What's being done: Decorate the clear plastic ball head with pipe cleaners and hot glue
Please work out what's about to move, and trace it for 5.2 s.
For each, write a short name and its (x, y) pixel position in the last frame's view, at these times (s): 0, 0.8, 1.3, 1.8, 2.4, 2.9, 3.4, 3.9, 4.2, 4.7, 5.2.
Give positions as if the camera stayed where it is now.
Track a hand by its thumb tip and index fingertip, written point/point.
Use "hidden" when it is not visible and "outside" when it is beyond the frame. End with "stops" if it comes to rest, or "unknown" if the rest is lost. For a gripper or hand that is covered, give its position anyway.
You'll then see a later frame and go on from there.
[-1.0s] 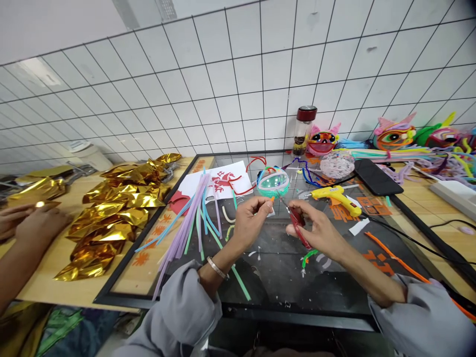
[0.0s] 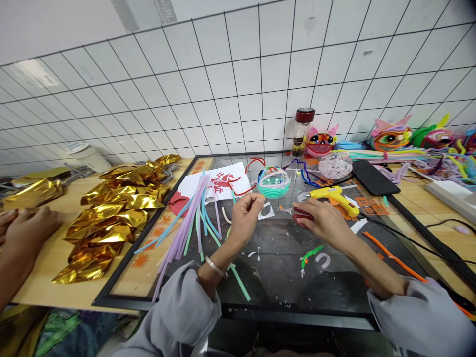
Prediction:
clear plastic ball head with eyes and pink ears: (274, 183) (274, 183) (273, 185) (291, 201) (288, 208) (286, 209) (286, 207) (283, 207) (280, 202) stops
short orange pipe cleaner piece: hidden hidden (254, 201) (260, 211) (259, 212) hidden hidden hidden (261, 193) (260, 194) hidden
left hand: (263, 199)/(263, 207) (256, 190)/(254, 195) (258, 188)/(255, 195) (267, 198)/(265, 204) (265, 200)/(264, 203) (266, 202)/(265, 208) (265, 201)/(265, 208) (263, 198)/(265, 201) (260, 195)/(261, 195) stops
right hand: (298, 219)/(291, 209) (297, 170)/(295, 176) (277, 170)/(282, 181) (300, 208)/(306, 196) (297, 222)/(303, 194) (310, 220)/(307, 204) (300, 220)/(292, 217) (294, 221)/(288, 206) (289, 213)/(284, 210) (291, 213)/(288, 201) (294, 214)/(292, 198)

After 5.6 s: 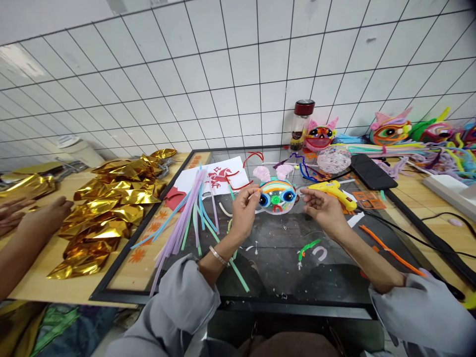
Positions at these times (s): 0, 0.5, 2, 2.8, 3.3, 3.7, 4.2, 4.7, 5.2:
yellow hot glue gun: (332, 189) (332, 189) (332, 182) (316, 156) (310, 176) (307, 176) stops
short orange pipe cleaner piece: hidden hidden hidden (262, 206) (265, 202) (268, 193) stops
left hand: (259, 193)/(261, 192) (258, 193)/(261, 192) (255, 191)/(258, 190) (266, 194)/(266, 192) (268, 196)/(270, 197) (270, 197)/(271, 202) stops
right hand: (301, 209)/(298, 193) (313, 194)/(314, 188) (331, 189)/(339, 187) (309, 171)/(324, 177) (310, 186)/(326, 192) (310, 186)/(325, 195) stops

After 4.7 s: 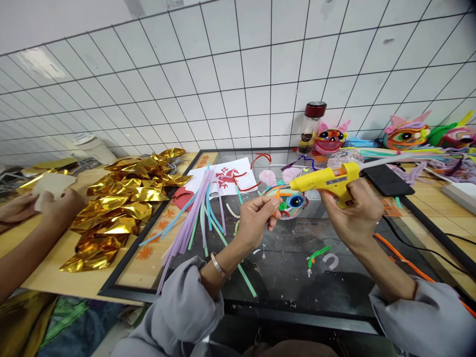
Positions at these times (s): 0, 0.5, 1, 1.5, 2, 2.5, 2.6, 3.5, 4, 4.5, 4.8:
yellow hot glue gun: (326, 180) (326, 181) (327, 181) (329, 181) (329, 180) (327, 182) (325, 182) (327, 181) (329, 181) (326, 184) (338, 181)

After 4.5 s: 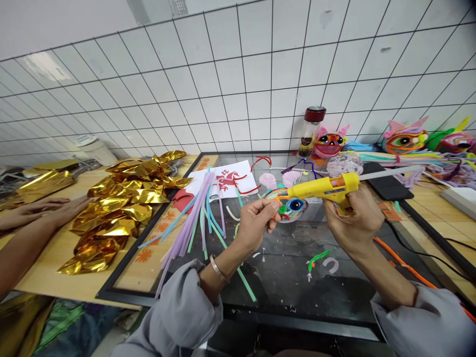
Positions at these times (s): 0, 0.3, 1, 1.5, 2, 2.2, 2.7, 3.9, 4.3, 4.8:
yellow hot glue gun: (326, 187) (337, 185) (322, 193) (321, 193) (323, 192) (320, 193) (320, 193) (321, 192) (343, 176) (338, 202)
short orange pipe cleaner piece: (277, 199) (274, 199) (267, 197) stops
left hand: (281, 203)/(280, 209) (277, 199)/(276, 203) (271, 196)/(269, 199) (269, 195)/(269, 199) (271, 196)/(271, 200) (272, 197)/(272, 201) (274, 198)/(273, 202) (274, 199)/(273, 202) (271, 196)/(270, 199) (272, 199)/(270, 204)
right hand: (330, 197)/(337, 207) (331, 195)/(343, 204) (323, 202)/(332, 211) (325, 203)/(333, 211) (325, 203)/(334, 209) (324, 203)/(333, 211) (323, 204)/(331, 210) (326, 202)/(334, 211) (337, 191)/(352, 197) (338, 211)/(347, 213)

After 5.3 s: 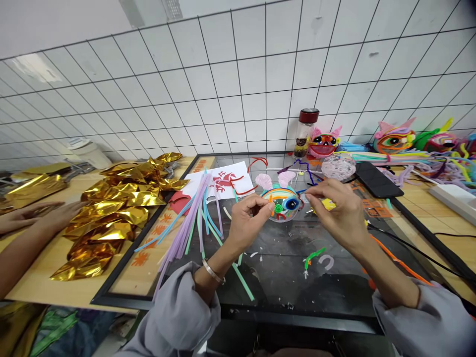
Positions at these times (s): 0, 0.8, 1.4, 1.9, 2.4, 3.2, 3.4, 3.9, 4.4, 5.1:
short orange pipe cleaner piece: (272, 206) hidden hidden (275, 192) (274, 199) (274, 199) (275, 198) (276, 197) (279, 198) (280, 198)
left hand: (275, 204)/(272, 213) (278, 210)/(273, 222) (277, 214)/(278, 218) (254, 197)/(253, 193) (263, 200)/(258, 195) (266, 201)/(265, 198) (267, 200)/(266, 198) (268, 200)/(268, 201) stops
right hand: (309, 194)/(306, 196) (283, 215)/(277, 213) (285, 210)/(283, 212) (292, 190)/(291, 195) (285, 194)/(287, 198) (285, 196)/(284, 196) (284, 197)/(284, 196) (285, 193)/(283, 196) (291, 195)/(291, 200) (288, 193)/(291, 199)

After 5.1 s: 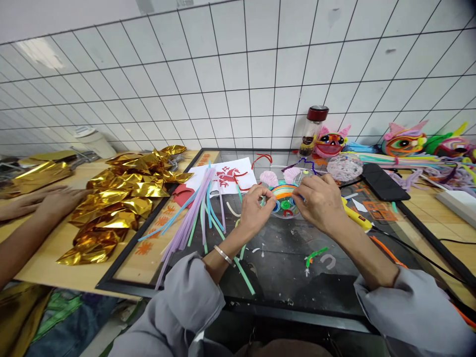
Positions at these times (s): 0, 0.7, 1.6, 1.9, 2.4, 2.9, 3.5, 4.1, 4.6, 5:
left hand: (272, 199)/(273, 201) (271, 199)/(273, 202) (277, 197)/(271, 194) (278, 197)/(272, 195) (277, 197)/(283, 200) (277, 197)/(285, 197) (277, 198)/(285, 197) (278, 198)/(279, 193) stops
right hand: (293, 192)/(296, 198) (294, 195)/(294, 198) (288, 195)/(300, 194) (287, 194)/(301, 192) (290, 194)/(299, 192) (290, 193)/(298, 191) (290, 196)/(288, 194) stops

